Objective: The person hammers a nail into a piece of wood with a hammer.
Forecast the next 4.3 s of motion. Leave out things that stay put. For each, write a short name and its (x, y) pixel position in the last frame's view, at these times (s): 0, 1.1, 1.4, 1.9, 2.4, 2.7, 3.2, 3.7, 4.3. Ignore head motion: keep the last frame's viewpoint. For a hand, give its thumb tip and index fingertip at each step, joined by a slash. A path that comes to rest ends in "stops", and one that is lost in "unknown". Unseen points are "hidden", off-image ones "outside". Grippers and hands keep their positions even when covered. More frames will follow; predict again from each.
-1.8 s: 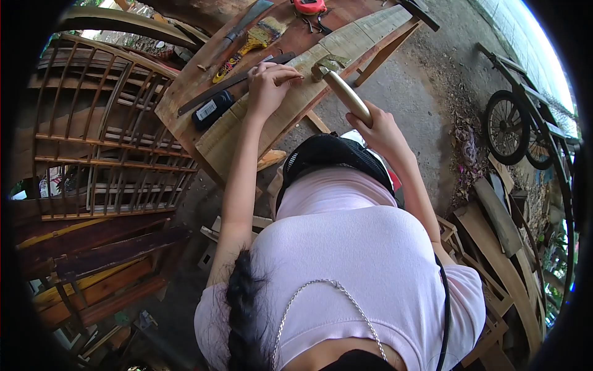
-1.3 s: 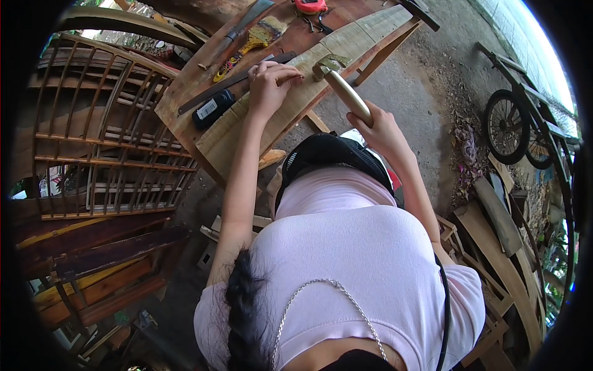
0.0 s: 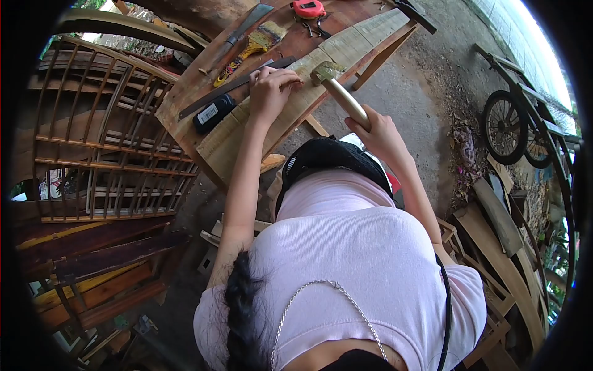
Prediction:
gold claw hammer: (341, 96) (332, 91) (326, 93) (325, 90) (332, 97) (331, 97) (334, 101) (332, 96) (332, 97)

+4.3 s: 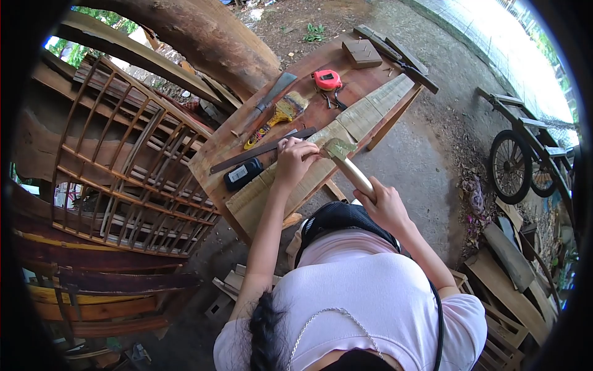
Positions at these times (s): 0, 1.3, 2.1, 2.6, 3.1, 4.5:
gold claw hammer: (348, 169) (346, 165) (356, 157) (357, 157) (357, 157) (346, 167)
right hand: (357, 194)/(368, 194) (355, 189)/(367, 189) (362, 182)/(373, 186) (363, 182)/(371, 184) (361, 181)/(371, 186) (356, 191)/(366, 189)

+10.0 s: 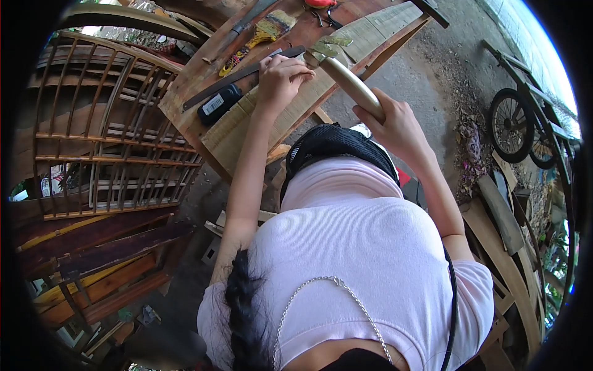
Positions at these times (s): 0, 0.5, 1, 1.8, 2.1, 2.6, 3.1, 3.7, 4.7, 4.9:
small nail: (314, 75) (314, 75) (314, 76) hidden hidden (305, 66) (314, 75) stops

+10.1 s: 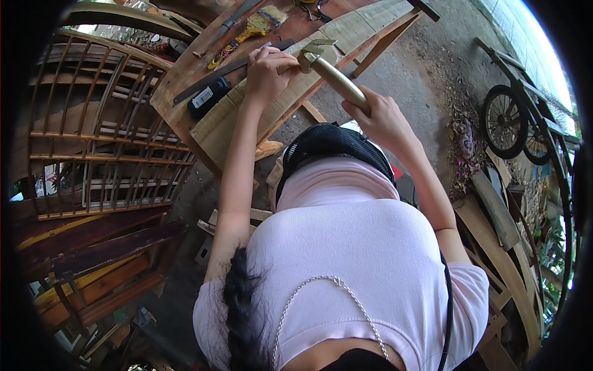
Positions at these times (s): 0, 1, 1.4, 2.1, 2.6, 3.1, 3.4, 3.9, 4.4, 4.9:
gold claw hammer: (334, 77) (331, 77) (347, 76) (346, 78) (345, 71) (334, 73) (334, 75) (333, 78) (337, 72) (333, 76)

